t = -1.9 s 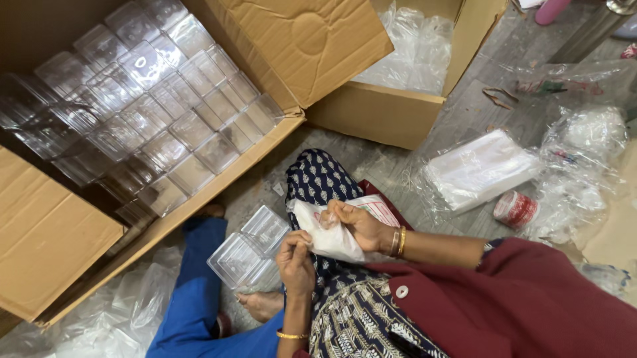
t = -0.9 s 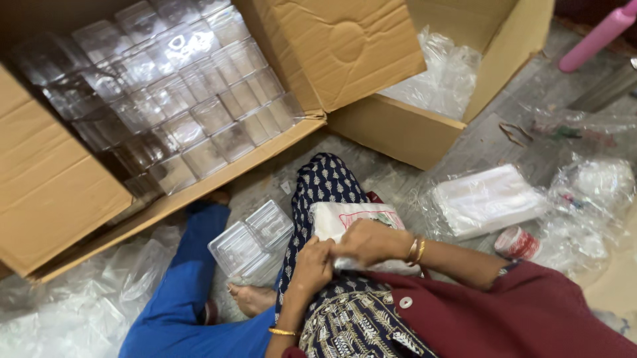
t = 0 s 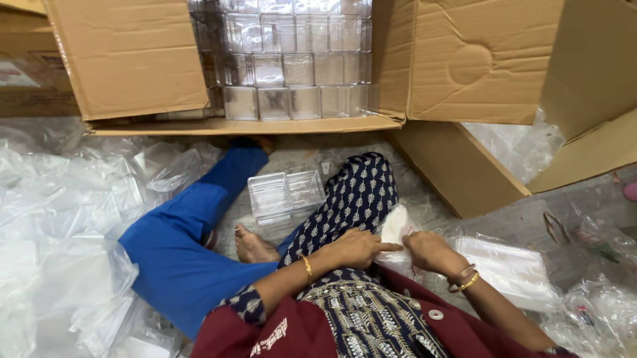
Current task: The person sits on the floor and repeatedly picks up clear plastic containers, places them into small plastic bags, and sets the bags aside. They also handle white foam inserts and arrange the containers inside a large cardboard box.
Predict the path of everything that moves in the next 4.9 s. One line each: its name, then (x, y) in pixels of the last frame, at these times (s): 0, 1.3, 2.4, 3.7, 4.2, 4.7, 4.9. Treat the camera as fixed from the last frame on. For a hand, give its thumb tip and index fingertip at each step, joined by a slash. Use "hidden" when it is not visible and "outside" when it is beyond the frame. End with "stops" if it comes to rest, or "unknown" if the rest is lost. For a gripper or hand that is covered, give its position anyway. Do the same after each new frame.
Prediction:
white printed packet of plastic bags: (398, 241) (402, 252) (402, 250) (410, 247) stops
bunch of thin clear plastic bags: hidden hidden (437, 218) (323, 216) (324, 210) (333, 213) (332, 215)
left hand: (376, 254)/(400, 248) (377, 261)/(393, 259) (376, 250)/(387, 236) (308, 218)/(311, 214) (304, 218)/(305, 219) (312, 221)/(310, 219) (312, 223)/(310, 224)
right hand: (412, 249)/(410, 245) (404, 258)/(403, 261) (474, 207)/(462, 200) (334, 214)/(346, 207) stops

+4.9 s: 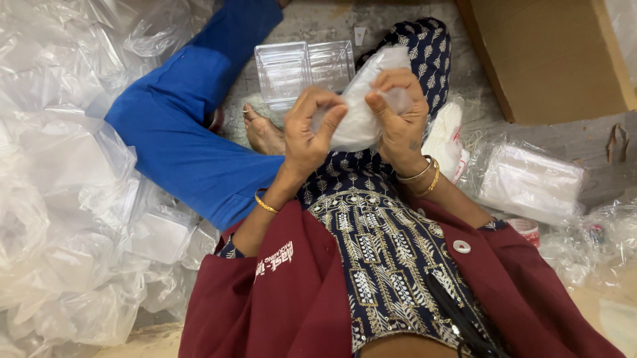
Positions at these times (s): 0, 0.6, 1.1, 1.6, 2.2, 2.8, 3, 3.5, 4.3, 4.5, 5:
bunch of thin clear plastic bags: (366, 99) (349, 107) (388, 92) (381, 79) (369, 58) (395, 80) (384, 76) (342, 126) (347, 147) (364, 142) (377, 129)
clear plastic container: (284, 70) (284, 70) (284, 70) (323, 109) (366, 185) outside outside outside stops
small clear plastic bag: hidden hidden (311, 127) (329, 127) (365, 173) outside outside outside stops
small clear plastic bag: hidden hidden hidden hidden hidden hidden hidden hidden hidden (328, 142) (301, 126)
left hand: (341, 108)/(337, 109) (340, 127)/(340, 129) (269, 106)/(259, 94) (283, 105)/(282, 107) (355, 139)/(361, 146) outside outside (339, 111)/(329, 98) (344, 149)/(340, 142) (301, 121)/(297, 124) (265, 104)/(253, 91)
right hand: (371, 96)/(381, 93) (381, 90)/(366, 103) (336, 93)/(342, 96) (354, 76)/(344, 67) (352, 81)/(353, 86) (416, 49)/(422, 49) (412, 51)/(415, 50) (348, 89)/(362, 86) (368, 92)/(358, 105) (375, 94)/(371, 115) (325, 105)/(324, 94)

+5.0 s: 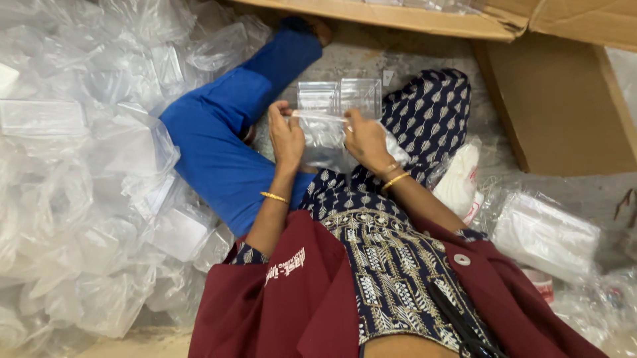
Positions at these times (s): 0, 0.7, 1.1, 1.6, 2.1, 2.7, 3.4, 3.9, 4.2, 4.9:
bunch of thin clear plastic bags: (393, 149) (392, 141) (408, 165) (419, 176) (411, 81) (409, 97) (379, 103) (377, 131) (380, 133) (401, 180)
clear plastic container: (359, 97) (359, 97) (351, 102) (385, 106) (408, 122) (348, 116) hidden hidden hidden hidden
small clear plastic bag: (323, 139) (323, 135) (364, 146) (394, 167) (412, 162) (341, 108) hidden hidden hidden hidden
left hand: (294, 116)/(285, 103) (292, 110)/(293, 111) (321, 130)/(320, 129) (353, 154)/(349, 147) (363, 148)/(360, 100) (318, 97)/(327, 68) (86, 136)/(53, 116) (374, 120)/(369, 112) (378, 122)/(370, 113) (329, 161)/(326, 145)
right hand: (347, 123)/(348, 113) (349, 117)/(345, 114) (398, 106)/(381, 92) (418, 107)/(403, 66) (460, 105)/(448, 71) (421, 92)/(446, 47) (409, 81)/(415, 82) (389, 102)/(400, 101) (392, 107)/(414, 98) (408, 158)/(413, 162)

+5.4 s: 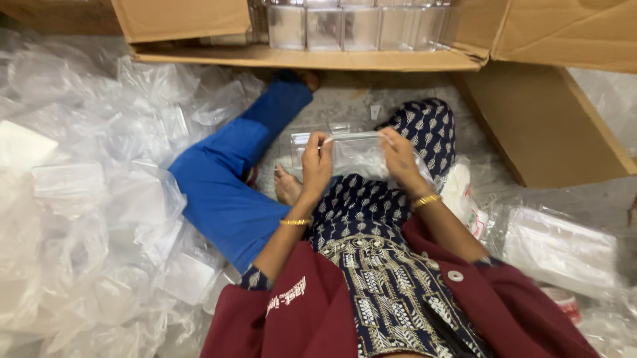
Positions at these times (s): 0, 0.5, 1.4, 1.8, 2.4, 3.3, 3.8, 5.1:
bunch of thin clear plastic bags: (420, 174) (448, 155) (429, 129) (406, 139) (368, 167) (392, 179) (380, 165) (412, 119)
clear plastic container: (355, 154) (384, 230) outside hidden hidden hidden hidden hidden
clear plastic container: hidden (308, 153) (308, 153) (308, 153) (308, 153) (308, 153) (311, 154) (366, 222)
small clear plastic bag: (356, 159) (380, 201) outside hidden hidden hidden hidden hidden
small clear plastic bag: hidden hidden hidden hidden hidden (355, 257) (317, 169) (363, 209)
left hand: (329, 142)/(330, 143) (359, 153)/(376, 156) outside outside (360, 158)/(361, 158) (262, 221)/(266, 211) (283, 167)/(279, 159) (330, 167)/(346, 169)
right hand: (380, 138)/(374, 138) (415, 143)/(404, 163) (429, 124)/(440, 119) (413, 123)/(426, 117) (388, 137)/(376, 150) (389, 226)/(397, 222) (334, 169)/(335, 164) (357, 142)/(353, 142)

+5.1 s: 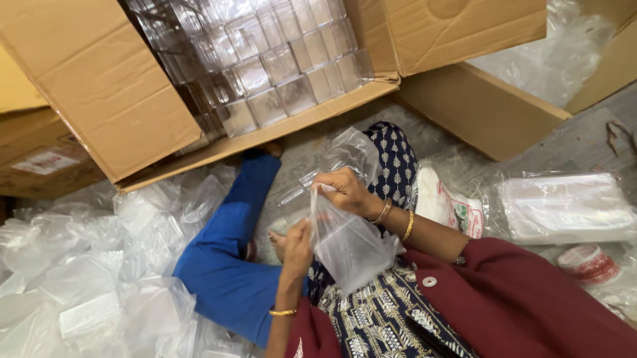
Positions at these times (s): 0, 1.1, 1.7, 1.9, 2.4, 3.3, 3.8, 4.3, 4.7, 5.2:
bunch of thin clear plastic bags: (353, 154) (350, 169) (325, 204) (323, 224) (319, 222) (327, 224) hidden hidden hidden hidden
clear plastic container: hidden hidden hidden hidden (305, 193) (305, 193) (305, 193) (305, 193) (332, 188) (353, 187)
small clear plastic bag: hidden hidden hidden hidden hidden hidden (340, 224) (333, 205) (340, 196) (351, 188)
left hand: (306, 219)/(322, 215) (73, 326)/(37, 335) (295, 215)/(289, 219) (296, 218)/(287, 216) (297, 211)/(293, 215) (320, 230)/(315, 226) (312, 227)/(307, 219) (309, 204)/(306, 202) (312, 200)/(312, 199) (331, 185)/(333, 180)
right hand: (318, 190)/(315, 191) (322, 173)/(327, 168) (310, 199)/(308, 202) (311, 199)/(314, 198) (314, 198)/(316, 194) (318, 197)/(325, 205) (357, 195)/(361, 195) (345, 183)/(343, 179) (356, 170)/(355, 170) (374, 169)/(374, 167)

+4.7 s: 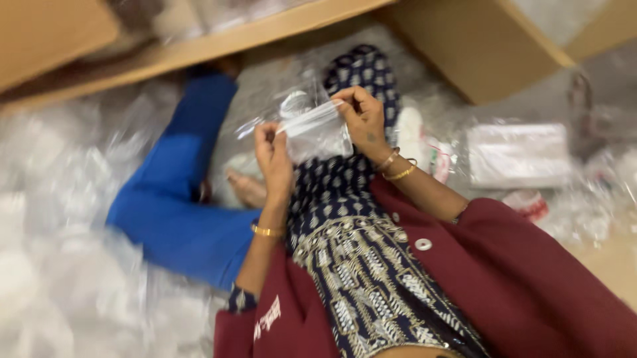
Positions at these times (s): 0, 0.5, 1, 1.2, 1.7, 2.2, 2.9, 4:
clear plastic container: (314, 124) (330, 122) (342, 124) (357, 126) (363, 153) (333, 147) (300, 126) (372, 189)
small clear plastic bag: (317, 132) (324, 122) (336, 121) (350, 121) (358, 146) (330, 133) (307, 118) (374, 161)
left hand: (283, 134)/(283, 133) (301, 116)/(304, 110) (306, 115)/(309, 116) (317, 116)/(317, 120) (345, 146)/(346, 120) (309, 135)/(318, 112) (273, 127)/(266, 109) (336, 161)/(340, 135)
right hand: (339, 103)/(337, 102) (352, 102)/(353, 99) (350, 92)/(349, 95) (360, 83)/(360, 88) (370, 66)/(368, 84) (344, 100)/(346, 86) (356, 120)/(365, 119) (362, 104)/(362, 104)

